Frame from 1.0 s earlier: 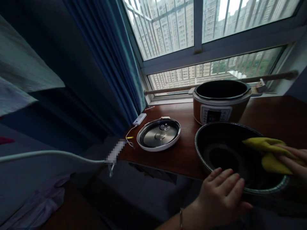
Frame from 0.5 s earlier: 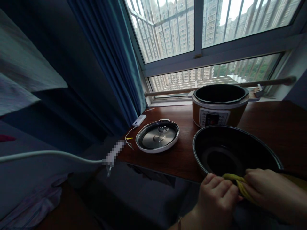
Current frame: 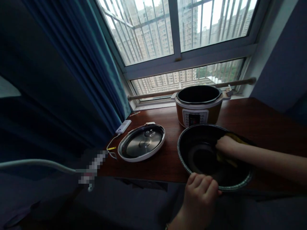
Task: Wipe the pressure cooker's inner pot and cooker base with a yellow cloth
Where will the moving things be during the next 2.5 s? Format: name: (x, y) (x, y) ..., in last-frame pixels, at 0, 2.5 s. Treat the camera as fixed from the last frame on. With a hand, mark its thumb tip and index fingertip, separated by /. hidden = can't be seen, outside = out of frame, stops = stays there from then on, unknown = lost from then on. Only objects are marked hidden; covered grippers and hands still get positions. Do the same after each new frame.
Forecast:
yellow cloth with black trim: (229, 148) (227, 184)
left hand: (223, 193)/(219, 188) (219, 189)/(221, 174)
right hand: (221, 151)/(223, 153) (217, 167)/(217, 172)

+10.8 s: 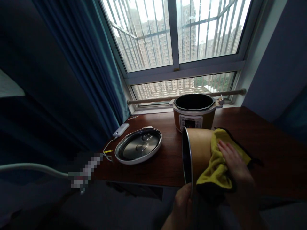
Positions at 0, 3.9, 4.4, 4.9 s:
gold inner pot with black interior: (202, 158) hidden hidden (210, 158)
yellow cloth with black trim: (222, 163) (218, 153) (230, 153) (243, 152)
right hand: (223, 167)/(217, 146) (220, 150)/(212, 134) unknown

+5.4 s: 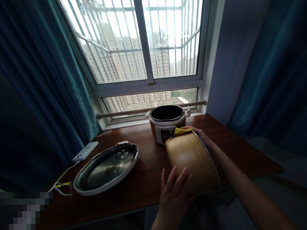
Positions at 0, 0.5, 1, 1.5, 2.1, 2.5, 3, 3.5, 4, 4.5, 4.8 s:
gold inner pot with black interior: (192, 162) (185, 154) (187, 157) (189, 159) (190, 159) (184, 157) (175, 158) (177, 156) (179, 157) (182, 162) (180, 161)
yellow cloth with black trim: (183, 131) (210, 149) (181, 157) (183, 156) (182, 155) (175, 159) (175, 162) (179, 177) (183, 164) (173, 166) (180, 166)
left hand: (194, 194)/(192, 176) (186, 179)/(184, 161) (180, 167)/(183, 152) (188, 151)/(184, 137) (187, 138)/(184, 130) (171, 142)/(171, 133) (191, 168)/(190, 154) (192, 187)/(193, 180) (196, 175)/(195, 161) (171, 155)/(170, 142) (196, 174)/(193, 159)
right hand: (191, 135)/(185, 131) (212, 146)/(208, 132) (200, 177)/(180, 157) (205, 165)/(201, 173) (205, 165)/(201, 173) (201, 169)/(197, 179) (193, 161)/(188, 168) (195, 160)/(187, 158) (199, 177)/(193, 175) (200, 177)/(196, 183) (199, 175)/(193, 177)

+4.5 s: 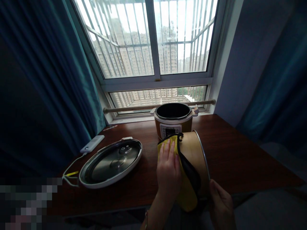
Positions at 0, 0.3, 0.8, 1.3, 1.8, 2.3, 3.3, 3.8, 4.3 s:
gold inner pot with black interior: (188, 165) (186, 164) (186, 168) (185, 166) (181, 164) (186, 164) (184, 162) (184, 159) (187, 162)
yellow cloth with black trim: (178, 169) (186, 169) (172, 180) (184, 178) (178, 177) (174, 176) (183, 176) (174, 174) (169, 174)
left hand: (176, 156)/(176, 142) (203, 180)/(201, 164) (172, 177)/(169, 161) (196, 188)/(196, 172) (189, 188)/(190, 172) (185, 184)/(184, 170) (196, 189)/(197, 176) (186, 186)/(186, 173) (180, 188)/(179, 177)
right hand: (208, 184)/(202, 189) (207, 181)/(200, 183) (201, 175)/(196, 172) (203, 191)/(199, 181) (197, 203)/(194, 193) (203, 191)/(201, 184) (203, 179)/(199, 175) (203, 176)/(198, 172) (205, 169)/(199, 166)

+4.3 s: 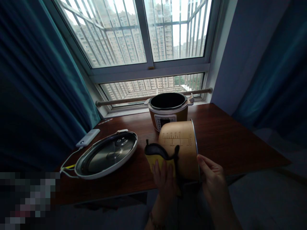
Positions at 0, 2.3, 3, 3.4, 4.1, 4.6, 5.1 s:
gold inner pot with black interior: (179, 150) (181, 163) (180, 160) (180, 159) (178, 159) stops
yellow cloth with black trim: (162, 163) (162, 157) (165, 157) (176, 165) (165, 149) (174, 160) (174, 163)
left hand: (173, 174)/(171, 165) (161, 173)/(166, 165) (168, 171)/(172, 162) (181, 180)/(186, 170) (173, 135)/(175, 128) (185, 165)/(189, 154) (155, 151)/(155, 145)
right hand: (196, 157)/(191, 153) (205, 177)/(198, 174) (206, 178)/(203, 181) (201, 165)/(201, 152) (201, 165)/(200, 153) (201, 164)/(200, 153) (167, 173)/(167, 158)

